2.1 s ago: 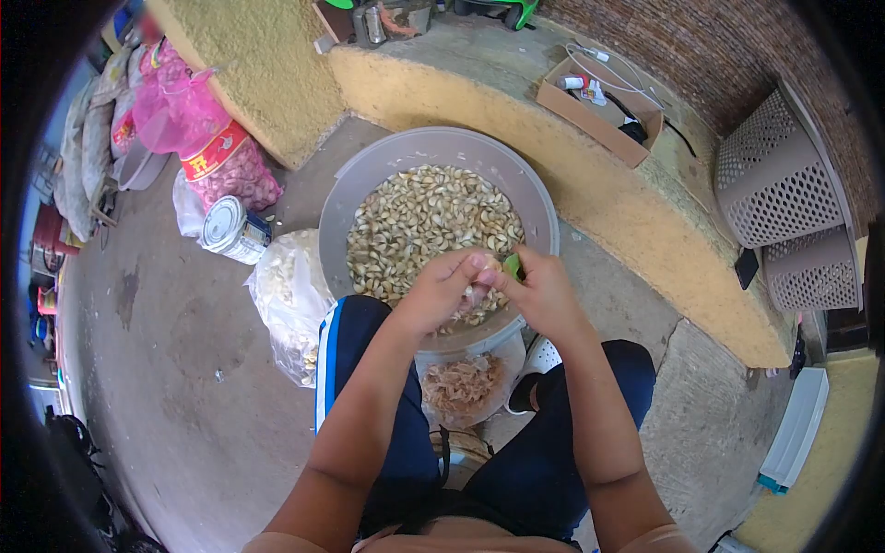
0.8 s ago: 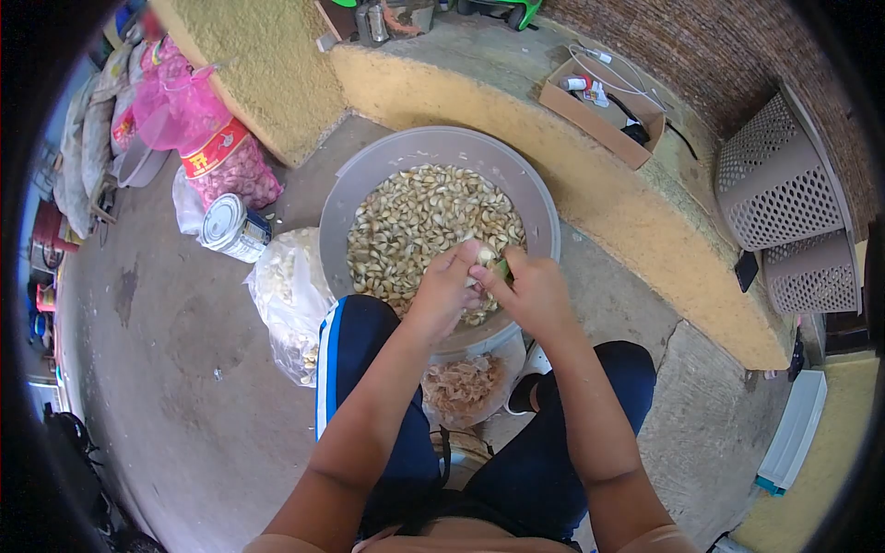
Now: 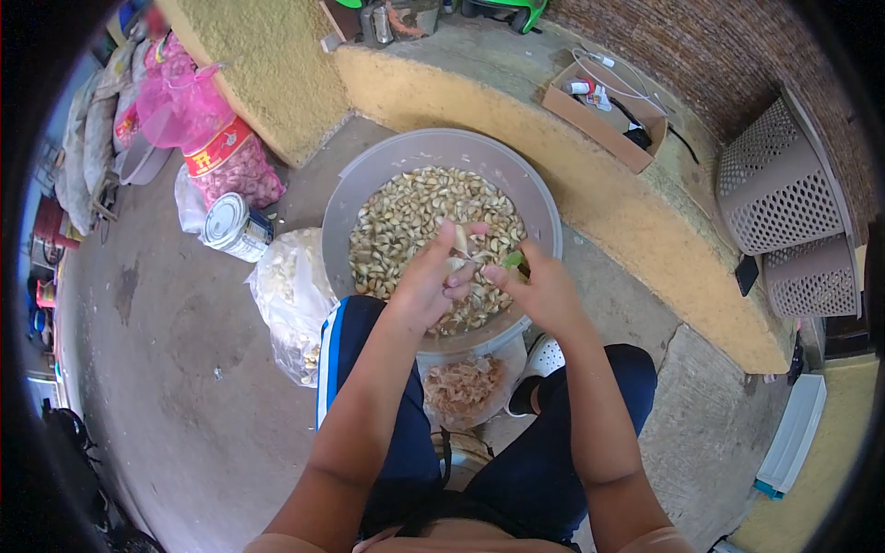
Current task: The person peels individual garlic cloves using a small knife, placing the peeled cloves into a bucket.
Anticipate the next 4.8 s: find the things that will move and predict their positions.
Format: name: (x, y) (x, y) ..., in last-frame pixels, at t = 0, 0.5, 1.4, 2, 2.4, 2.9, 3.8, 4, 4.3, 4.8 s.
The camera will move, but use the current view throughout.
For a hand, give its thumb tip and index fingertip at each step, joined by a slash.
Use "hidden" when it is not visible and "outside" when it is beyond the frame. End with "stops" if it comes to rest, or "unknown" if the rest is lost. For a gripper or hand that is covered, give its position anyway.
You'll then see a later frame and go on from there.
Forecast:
small yellow-green knife: (514, 261) (525, 266) (524, 280) (522, 261) (516, 262) (519, 255) (482, 271) (481, 267) (496, 261) (517, 253)
garlic clove: (459, 241) (481, 249) (492, 265) (484, 249) (482, 249) (383, 232) hidden hidden hidden hidden
garlic clove: hidden hidden hidden hidden hidden hidden hidden hidden (446, 239) (482, 238)
left hand: (447, 223)/(481, 232) (481, 254)/(495, 241) (488, 267)/(495, 257) (486, 255)/(471, 245) (479, 253)/(480, 250) (381, 243)/(381, 223) (298, 339)/(295, 336) (307, 290)/(311, 281) (445, 247)/(441, 214) (474, 239)/(481, 221)
right hand: (489, 269)/(515, 265) (497, 253)/(497, 256) (511, 257)/(511, 261) (500, 254)/(508, 265) (491, 255)/(492, 261) (501, 259)/(506, 264) (471, 285)/(489, 279) (468, 279)/(477, 280) (475, 267)/(479, 268) (492, 258)/(495, 251)

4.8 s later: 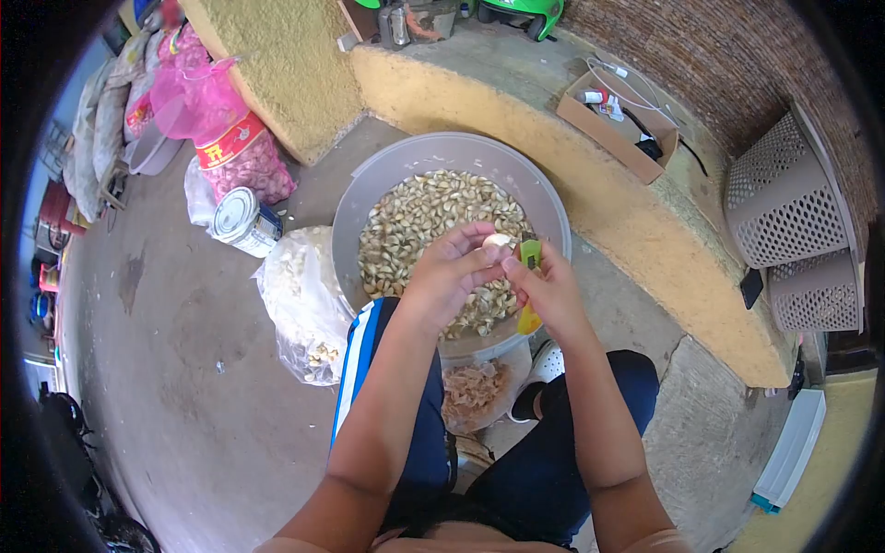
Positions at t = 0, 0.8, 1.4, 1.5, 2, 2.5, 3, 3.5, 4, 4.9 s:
small yellow-green knife: (531, 259) (527, 275) (523, 278) (522, 278) (521, 281) (517, 278) (520, 277) (519, 274) (523, 275) (553, 265)
garlic clove: (498, 242) (501, 268) (501, 276) (500, 276) (498, 280) (495, 276) (494, 259) (499, 242) (481, 237) (505, 252)
left hand: (491, 243)/(497, 226) (496, 259)/(503, 257) (495, 261)/(506, 269) (494, 261)/(504, 270) (494, 261)/(498, 277) (489, 256)/(498, 269) (493, 256)/(502, 257) (481, 237)/(492, 235) (476, 232)/(479, 222) (509, 263)/(503, 245)
right hand: (507, 262)/(509, 256) (489, 292)/(509, 281) (484, 296)/(506, 281) (485, 297)/(505, 281) (484, 298)/(510, 283) (482, 288)/(510, 284) (491, 279)/(520, 284) (491, 275)/(519, 275) (497, 279)/(521, 273) (520, 263)/(520, 259)

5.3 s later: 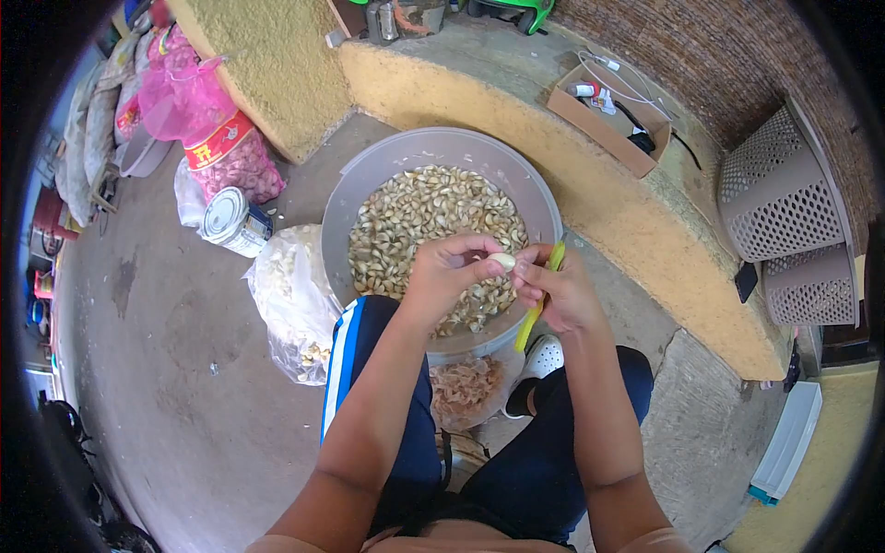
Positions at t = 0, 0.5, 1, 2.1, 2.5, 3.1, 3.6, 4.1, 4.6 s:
small yellow-green knife: (550, 271) (536, 261) (504, 294) (473, 329) (526, 276) (504, 294) (509, 284) (514, 278) (508, 287)
garlic clove: (502, 260) (497, 253) (390, 226) hidden hidden hidden hidden hidden hidden
left hand: (498, 264)/(500, 254) (491, 250)/(495, 245) (379, 224)/(387, 217) (282, 299)/(282, 286) (414, 228)/(417, 227) (425, 232)/(425, 228) (437, 186)/(436, 175) (441, 188)/(439, 180) (423, 204)/(416, 198)
right hand: (519, 265)/(516, 263) (505, 258)/(505, 258) (497, 308)/(505, 298) (473, 348)/(484, 337) (529, 293)/(535, 281) (518, 304)/(515, 295) (525, 292)/(521, 280) (529, 285)/(522, 270) (524, 296)/(519, 282)

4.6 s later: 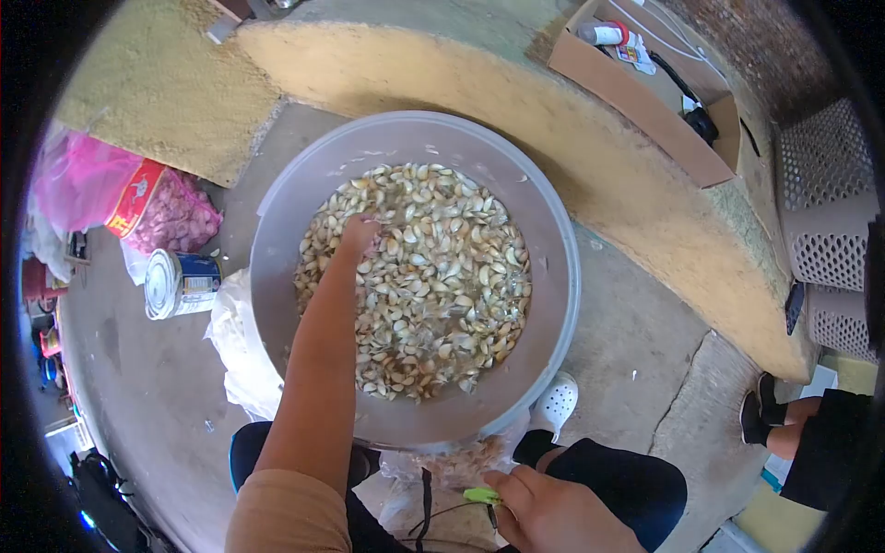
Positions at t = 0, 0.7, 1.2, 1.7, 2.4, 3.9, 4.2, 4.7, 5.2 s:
small yellow-green knife: (483, 495) (395, 516) (374, 508) (375, 511) (403, 508) (482, 545) (487, 535) (489, 537) (486, 526)
garlic clove: hidden hidden hidden hidden hidden (433, 517) (438, 510) (448, 492) (449, 498)
left hand: (378, 224)/(371, 214) (341, 294)/(345, 300) (356, 275)/(349, 261) (371, 273)/(363, 265) (386, 307)/(376, 298) (436, 508)/(439, 497) (436, 497)/(443, 495) (446, 466)/(450, 456) (448, 479)/(446, 478)
right hand: (508, 512)/(503, 481) (420, 534)/(409, 507) (397, 524)/(392, 500) (399, 532)/(395, 504) (425, 519)/(421, 499) outside/(459, 532) outside/(470, 523) outside/(459, 519) (431, 535)/(461, 518)

